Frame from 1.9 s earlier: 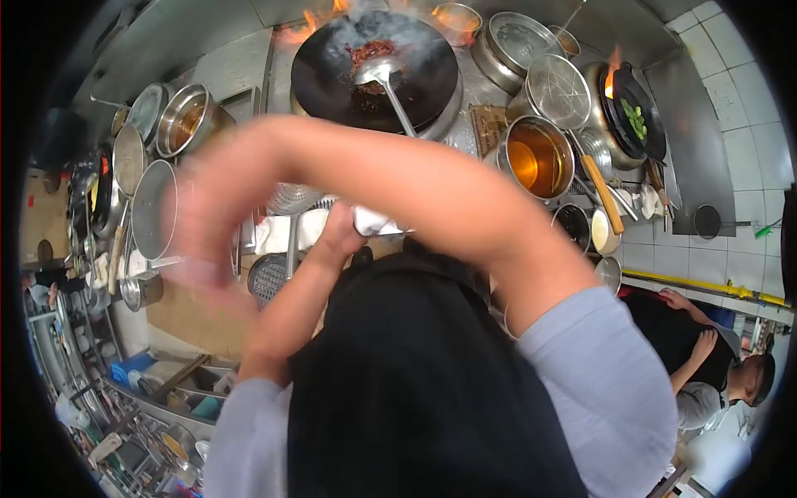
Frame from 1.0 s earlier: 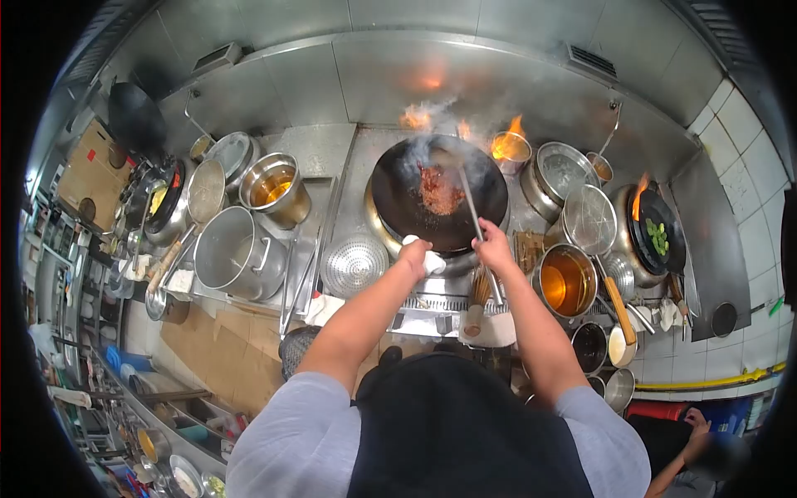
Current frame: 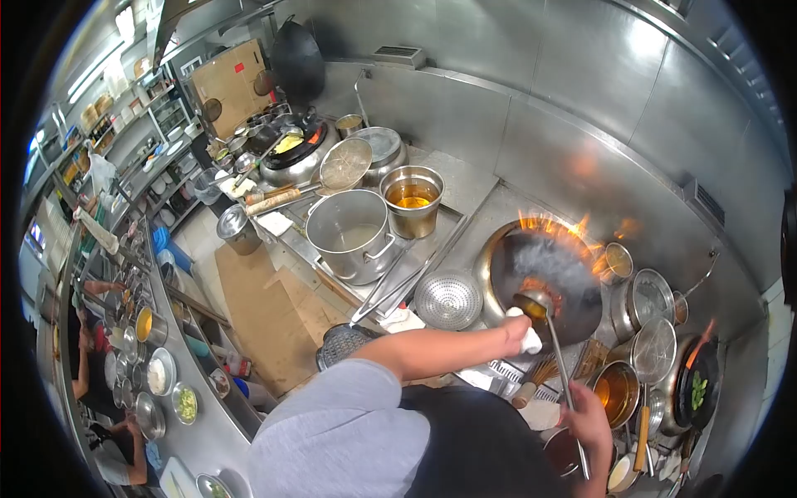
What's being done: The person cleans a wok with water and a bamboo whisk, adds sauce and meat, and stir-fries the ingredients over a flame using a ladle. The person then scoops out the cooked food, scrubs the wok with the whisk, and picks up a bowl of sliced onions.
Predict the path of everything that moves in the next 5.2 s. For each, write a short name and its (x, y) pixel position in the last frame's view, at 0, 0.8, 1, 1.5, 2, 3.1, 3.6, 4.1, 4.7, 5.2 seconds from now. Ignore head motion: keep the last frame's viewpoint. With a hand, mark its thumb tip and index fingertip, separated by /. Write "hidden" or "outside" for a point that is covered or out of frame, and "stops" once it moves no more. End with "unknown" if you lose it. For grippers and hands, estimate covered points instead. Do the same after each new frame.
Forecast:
black wok: (545, 286) (545, 286) (546, 284) (540, 288) (543, 288) (556, 292) (559, 294) (548, 292) (549, 283) (562, 293)
long steel ladle: (559, 361) (563, 361) (564, 332) (556, 377) (562, 344) (571, 361) (573, 363) (574, 338) (562, 330) (618, 324)
white cloth wok holder: (527, 335) (525, 338) (508, 349) (522, 356) (504, 354) (523, 342) (514, 345) (487, 363) (502, 348) (517, 342)
left hand: (532, 325)/(532, 323) (530, 327)/(532, 328) (513, 342)/(514, 339) (528, 341)/(528, 338) (509, 346)/(511, 343) (530, 328)/(536, 334) (521, 336)/(527, 341) (500, 351)/(508, 352) (508, 336)/(516, 340) (523, 331)/(532, 342)
right hand: (561, 414)/(568, 387) (561, 403)/(568, 378) (554, 370)/(565, 347) (555, 433)/(564, 401) (548, 404)/(563, 377) (565, 405)/(570, 381) (551, 420)/(562, 394) (557, 383)/(570, 356) (555, 374)/(563, 347) (581, 409)/(611, 375)

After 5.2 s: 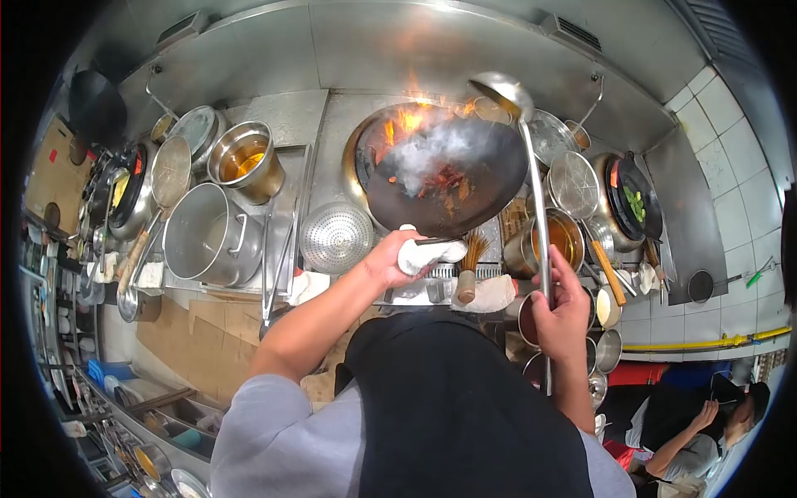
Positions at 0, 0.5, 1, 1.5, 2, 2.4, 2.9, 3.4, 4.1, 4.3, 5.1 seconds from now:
black wok: (447, 178) (410, 173) (321, 267) (355, 167) (440, 243) (399, 211) (233, 395) (237, 448) (243, 434) (246, 457) (254, 461)
long steel ladle: (537, 193) (588, 165) (547, 162) (462, 223) (577, 264) (475, 265) (288, 416) (236, 465) (213, 425) (202, 416) (250, 441)
white cloth wok holder: (426, 253) (388, 276) (357, 381) (357, 263) (412, 322) (405, 349) (316, 467) (309, 460) (278, 429) (299, 445) (299, 451)
left hand: (426, 238)/(442, 244) (390, 258)/(404, 255) (348, 362)/(355, 357) (349, 245)/(355, 240) (410, 299)/(425, 305) (402, 330)/(398, 318) (307, 462)/(302, 450) (296, 460)/(295, 455) (270, 435)/(271, 429) (283, 448)/(274, 441) (287, 454)/(286, 452)
right hand: (539, 296)/(553, 246) (567, 275)/(589, 224) (528, 321)/(542, 253) (464, 307)/(472, 256) (551, 348)/(577, 293) (495, 345)/(491, 297) (362, 433)/(326, 410) (255, 463)/(246, 454) (217, 407)/(212, 412) (212, 388)/(204, 396) (252, 439)/(249, 438)

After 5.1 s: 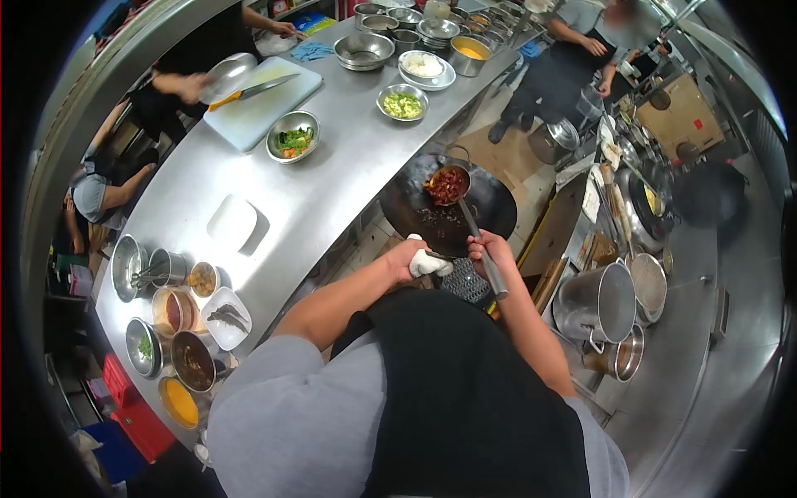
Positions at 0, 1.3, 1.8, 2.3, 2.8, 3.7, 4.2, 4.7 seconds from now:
black wok: (448, 207) (451, 218) (438, 224) (446, 240) (451, 239) (431, 229) (474, 238) (576, 350)
long steel ladle: (473, 229) (290, 210) (271, 239) (462, 223) (466, 268) (267, 235) (468, 238) (568, 421)
white cloth wok holder: (427, 261) (423, 288) (413, 291) (401, 294) (407, 292) (398, 286) (393, 282) (486, 351)
left hand: (432, 247)/(435, 249) (422, 296)/(431, 291) (398, 277)/(407, 267) (409, 281)/(412, 280) (415, 276)/(414, 279) (365, 277)/(375, 283) (407, 277)/(411, 275) (516, 356)/(517, 353)
right hand: (476, 237)/(475, 231) (342, 240)/(320, 218) (324, 268)/(298, 244) (473, 290)/(476, 250) (472, 316)/(474, 289) (315, 276)/(294, 245) (463, 369)/(482, 325) (477, 458)/(513, 454)

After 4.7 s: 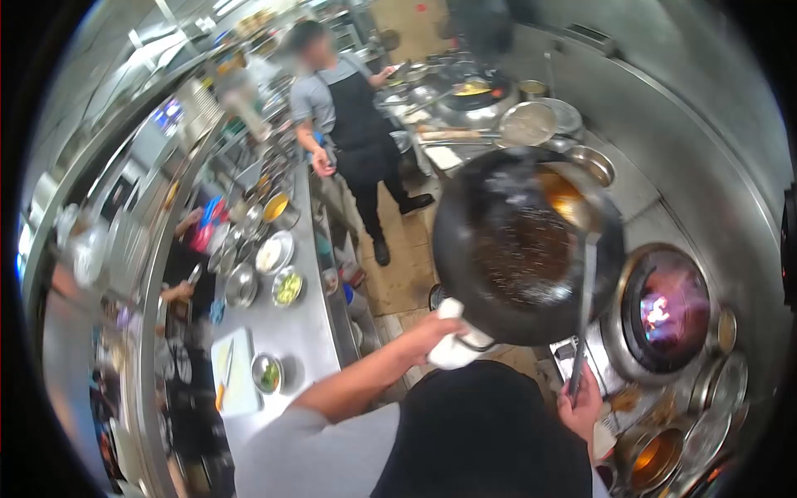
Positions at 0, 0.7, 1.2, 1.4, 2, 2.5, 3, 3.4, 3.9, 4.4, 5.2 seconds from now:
black wok: (528, 247) (664, 314) (669, 308) stops
long steel ladle: (587, 286) (733, 364) (714, 351) (731, 363) (729, 402) (680, 391) (686, 370) (737, 402) (725, 415) (673, 388) (635, 311)
white cloth wok holder: (455, 345) (606, 335) (603, 350) (584, 363) (575, 369) stops
left hand: (461, 327)/(467, 322) (628, 329)/(631, 336) (626, 341)/(623, 343) (600, 366)/(604, 359) (575, 379)/(591, 362) (613, 358)/(639, 336) (610, 368)/(624, 354) (580, 378)/(580, 374) (635, 363)/(649, 348) (619, 370)/(645, 346) (638, 325)/(638, 322)
right hand: (563, 397)/(584, 361) (683, 408)/(707, 398) (705, 364)/(712, 359) (712, 372)/(721, 373) (723, 429)/(724, 420) (661, 449)/(669, 428) (652, 387)/(673, 383) (727, 402)/(724, 403) (718, 454)/(719, 434) (669, 437)/(668, 416) (595, 404)/(614, 403)

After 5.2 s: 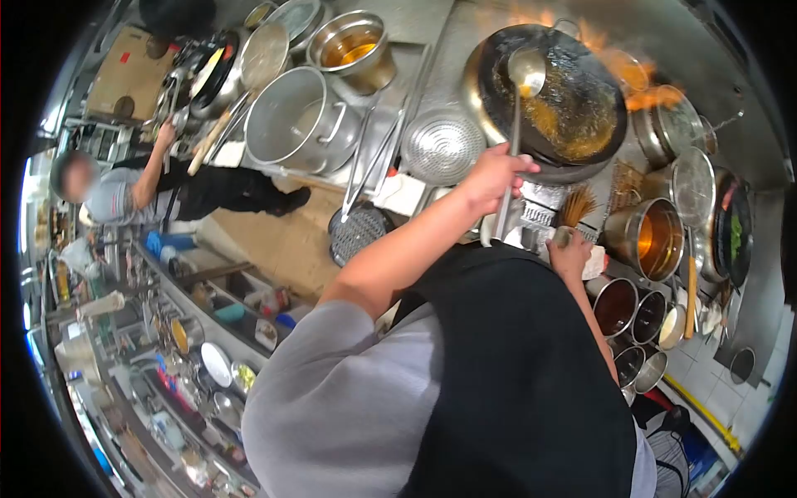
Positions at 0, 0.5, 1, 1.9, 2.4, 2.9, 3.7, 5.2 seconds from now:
long steel ladle: (514, 139) (530, 156) (530, 143) (410, 126) (415, 143) (412, 143) (410, 162) (410, 162)
white cloth wok holder: (491, 229) (491, 229) (491, 229) (491, 229) (491, 229) (491, 229) (503, 206) (488, 163)
bamboo wok whisk: (570, 218) (647, 155) (567, 105) (610, 113) (523, 68) (535, 99) (575, 67) (609, 223)
left hand: (529, 160)/(526, 152) (541, 164)/(548, 174) (554, 145)/(564, 159) (391, 209)/(389, 173) (403, 217)/(396, 185) (420, 202)/(406, 177) (513, 183)/(513, 184) (506, 149)/(507, 139)
right hand: (552, 242)/(570, 227) (639, 193)/(654, 178) (602, 118)/(595, 105) (645, 118)/(642, 117) (514, 82)/(528, 75) (544, 111)/(548, 99) (576, 87)/(582, 78) (624, 254)/(621, 245)

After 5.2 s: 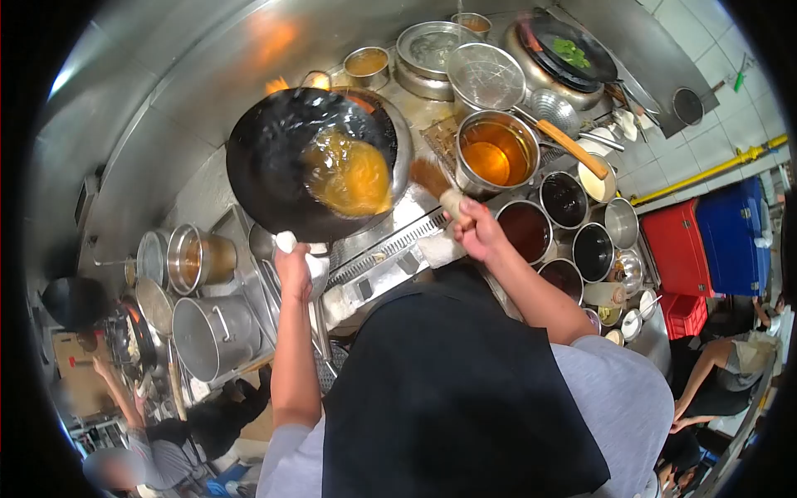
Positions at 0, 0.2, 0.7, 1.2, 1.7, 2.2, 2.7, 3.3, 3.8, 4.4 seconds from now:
black wok: (311, 163) (314, 152) (327, 136) (322, 166) (318, 158) (318, 158) (318, 158) (318, 158) hidden hidden
white cloth wok holder: (311, 261) (297, 244) (292, 226) (327, 242) (360, 258) (376, 274) (315, 342) (315, 342) hidden hidden
bamboo wok whisk: (442, 190) (428, 143) (319, 195) outside (351, 89) (286, 206) (428, 180) hidden hidden hidden
left hand: (306, 245)/(301, 238) (291, 231)/(286, 227) (304, 231)/(289, 220) (319, 229)/(319, 227) (360, 244)/(357, 240) (392, 291)/(366, 266) (331, 354)/(337, 360) (380, 439)/(375, 433) (449, 497)/outside (483, 495)/(493, 497)
right hand: (462, 204)/(457, 199) (436, 164)/(441, 151) (350, 231)/(335, 192) (382, 28)/(400, 1) (366, 116)/(364, 101) (313, 199)/(296, 192) (425, 189)/(422, 167) (354, 408)/(330, 409) outside outside

